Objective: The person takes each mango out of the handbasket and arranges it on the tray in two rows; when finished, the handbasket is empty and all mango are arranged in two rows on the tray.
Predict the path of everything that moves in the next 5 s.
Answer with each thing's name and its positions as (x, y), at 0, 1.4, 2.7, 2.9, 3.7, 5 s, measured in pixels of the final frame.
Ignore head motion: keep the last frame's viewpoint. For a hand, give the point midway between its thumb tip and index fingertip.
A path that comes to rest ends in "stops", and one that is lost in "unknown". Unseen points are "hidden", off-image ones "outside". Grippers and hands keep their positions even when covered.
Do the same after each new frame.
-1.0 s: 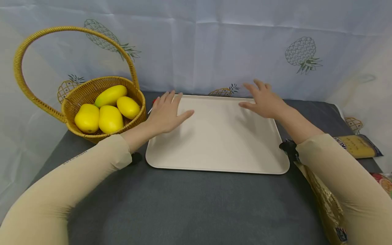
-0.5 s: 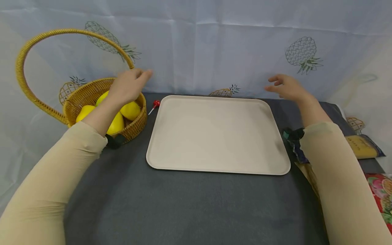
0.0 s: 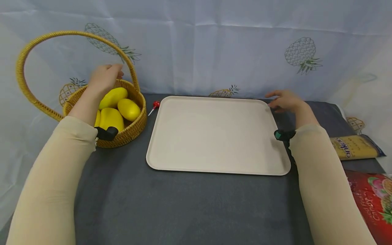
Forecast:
yellow mango: (113, 97) (113, 97) (113, 93) (112, 88) (139, 90) (198, 102)
left hand: (117, 65) (110, 82) (107, 88) (106, 81) (133, 86) (192, 96)

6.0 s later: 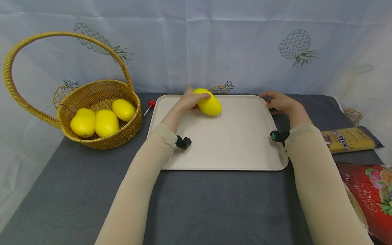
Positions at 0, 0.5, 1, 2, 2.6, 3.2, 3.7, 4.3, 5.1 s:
yellow mango: (208, 102) (216, 103) (219, 104) stops
left hand: (203, 93) (212, 95) (217, 99) (220, 102) (209, 93) (189, 78) (169, 73) (142, 67) (113, 68)

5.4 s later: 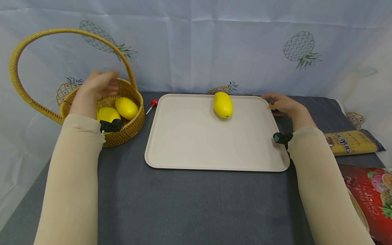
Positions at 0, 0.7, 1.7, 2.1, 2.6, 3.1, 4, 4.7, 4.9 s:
yellow mango: (127, 108) (127, 108) (127, 109) (127, 107) (127, 104) (126, 95) (151, 94) (178, 95) (184, 96)
left hand: (114, 71) (123, 87) (127, 100) (126, 95) (126, 92) (123, 81) (147, 82) (178, 83) (183, 85)

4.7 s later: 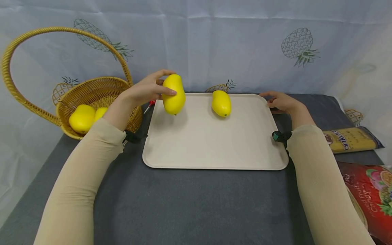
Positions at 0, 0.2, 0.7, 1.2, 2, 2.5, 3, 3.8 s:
yellow mango: (173, 95) (179, 95) (191, 96) (198, 96) (200, 101) stops
left hand: (175, 81) (180, 83) (192, 84) (198, 86) (200, 95) (199, 93) (199, 94) (195, 93)

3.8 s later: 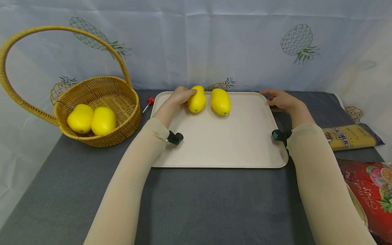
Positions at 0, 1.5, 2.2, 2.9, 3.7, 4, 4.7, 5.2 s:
left hand: (194, 92) (179, 77) (155, 68) (127, 70) (102, 78) (101, 82) (112, 104) (115, 112)

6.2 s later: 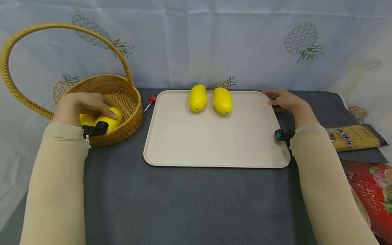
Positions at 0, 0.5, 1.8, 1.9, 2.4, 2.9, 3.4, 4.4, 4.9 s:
yellow mango: (110, 119) (110, 119) (114, 115) (114, 112) (133, 99) (167, 102) (190, 112) (217, 131) (226, 134)
left hand: (114, 112) (118, 113) (117, 108) (116, 103) (135, 88) (169, 90) (194, 101) (221, 121) (229, 127)

